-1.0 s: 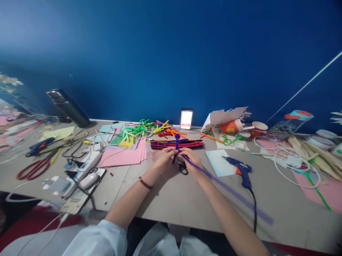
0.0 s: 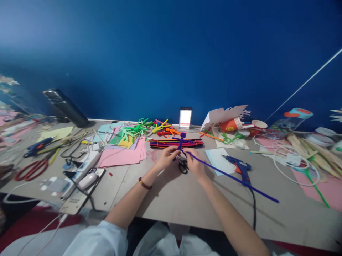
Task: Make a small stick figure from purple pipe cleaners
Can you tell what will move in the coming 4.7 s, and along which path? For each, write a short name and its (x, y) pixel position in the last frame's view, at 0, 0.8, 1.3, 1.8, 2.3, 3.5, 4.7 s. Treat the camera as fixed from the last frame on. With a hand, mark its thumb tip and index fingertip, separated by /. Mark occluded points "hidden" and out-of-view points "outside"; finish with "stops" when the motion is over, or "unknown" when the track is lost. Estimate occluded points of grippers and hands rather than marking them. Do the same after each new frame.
purple pipe cleaner stick figure: (181, 146) (182, 147) (180, 147) (178, 149) (177, 147) (162, 142) (174, 146)
blue glue gun with orange trigger: (242, 167) (242, 167) (242, 167) (242, 167) (242, 167) (238, 166) (274, 178)
light blue paper sheet: (220, 161) (220, 161) (220, 161) (220, 161) (220, 161) (220, 161) (249, 168)
left hand: (181, 151)/(182, 151) (181, 153)/(182, 152) (181, 154)/(182, 151) (182, 154)/(180, 154) (179, 152)/(178, 152) (163, 142)/(161, 145) (177, 150)/(177, 151)
right hand: (188, 153)/(183, 151) (186, 149)/(187, 149) (184, 150)/(185, 150) (187, 150)/(187, 150) (191, 148)/(188, 148) (226, 170)/(233, 160) (185, 156)/(182, 146)

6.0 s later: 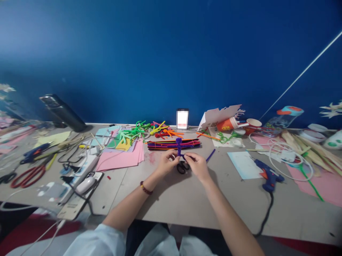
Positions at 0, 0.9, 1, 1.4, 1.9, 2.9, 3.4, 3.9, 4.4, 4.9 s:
purple pipe cleaner stick figure: (179, 151) (180, 151) (180, 151) (181, 151) (180, 150) (175, 148) (173, 148) (172, 147) (171, 147) (174, 147)
blue glue gun with orange trigger: (270, 174) (270, 174) (270, 174) (270, 174) (270, 174) (269, 175) (263, 174) stops
left hand: (180, 158)/(180, 157) (181, 157)/(181, 156) (181, 157)/(181, 156) (180, 157)/(181, 156) (181, 156)/(180, 154) (176, 151)/(176, 154) (176, 151)/(175, 152) (175, 150)/(175, 151) (175, 150)/(173, 150) (177, 152)/(175, 151)
right hand: (185, 156)/(184, 156) (184, 157)/(183, 158) (183, 157)/(182, 158) (183, 157)/(182, 159) (184, 156)/(183, 155) (266, 192)/(270, 182) (219, 172)/(218, 161) (183, 153)/(181, 151) (183, 156)/(177, 151) (182, 157)/(177, 152)

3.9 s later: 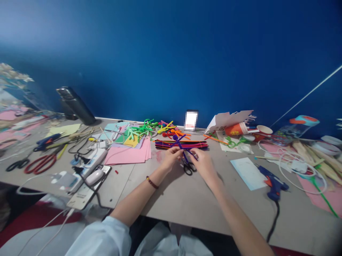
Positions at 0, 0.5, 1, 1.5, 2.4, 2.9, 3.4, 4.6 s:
purple pipe cleaner stick figure: (180, 147) (180, 147) (183, 147) (183, 147) (181, 149) (181, 149) (182, 150) (184, 153)
left hand: (184, 150)/(183, 151) (184, 150)/(181, 150) (185, 152)/(183, 152) (186, 152)/(184, 151) (186, 152)/(183, 154) (187, 153)/(183, 155) (186, 155)/(184, 156) (188, 158)/(187, 159)

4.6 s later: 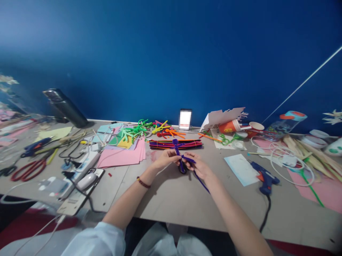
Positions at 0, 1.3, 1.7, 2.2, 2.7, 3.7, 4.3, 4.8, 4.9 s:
left hand: (182, 158)/(181, 158) (183, 157)/(181, 159) (181, 152)/(179, 154) (180, 152)/(178, 153) (178, 150)/(176, 152) (182, 155)/(180, 155) (183, 156)/(182, 155) (181, 155)/(181, 154) (180, 153)/(179, 152)

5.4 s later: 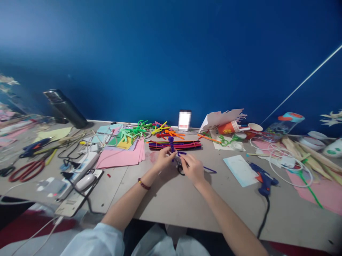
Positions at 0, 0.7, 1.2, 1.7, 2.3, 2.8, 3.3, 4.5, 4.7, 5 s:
left hand: (178, 152)/(176, 153) (180, 155)/(179, 154) (181, 159)/(181, 157) (180, 156)/(179, 156) (178, 154)/(177, 154) (179, 158)/(179, 156) (177, 152)/(176, 152) (178, 152)/(177, 152) (179, 155)/(179, 154) (182, 159)/(181, 157)
right hand: (182, 159)/(178, 158) (184, 155)/(182, 154) (188, 152)/(186, 151) (186, 155)/(183, 155) (181, 160)/(178, 161) (187, 153)/(184, 154) (182, 159)/(177, 160) (182, 159)/(179, 160) (187, 155)/(183, 155) (188, 153)/(185, 154)

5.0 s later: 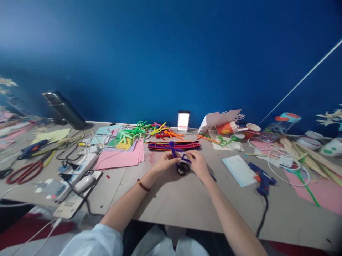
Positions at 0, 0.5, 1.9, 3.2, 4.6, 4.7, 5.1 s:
left hand: (181, 159)/(181, 157) (181, 157)/(179, 156) (177, 152)/(175, 154) (176, 152)/(175, 152) (179, 155)/(178, 154) stops
right hand: (187, 153)/(184, 155) (187, 157)/(182, 156) (181, 160)/(178, 162) (181, 158)/(180, 160) (182, 158)/(179, 157) (182, 158)/(179, 158) (182, 156)/(183, 154)

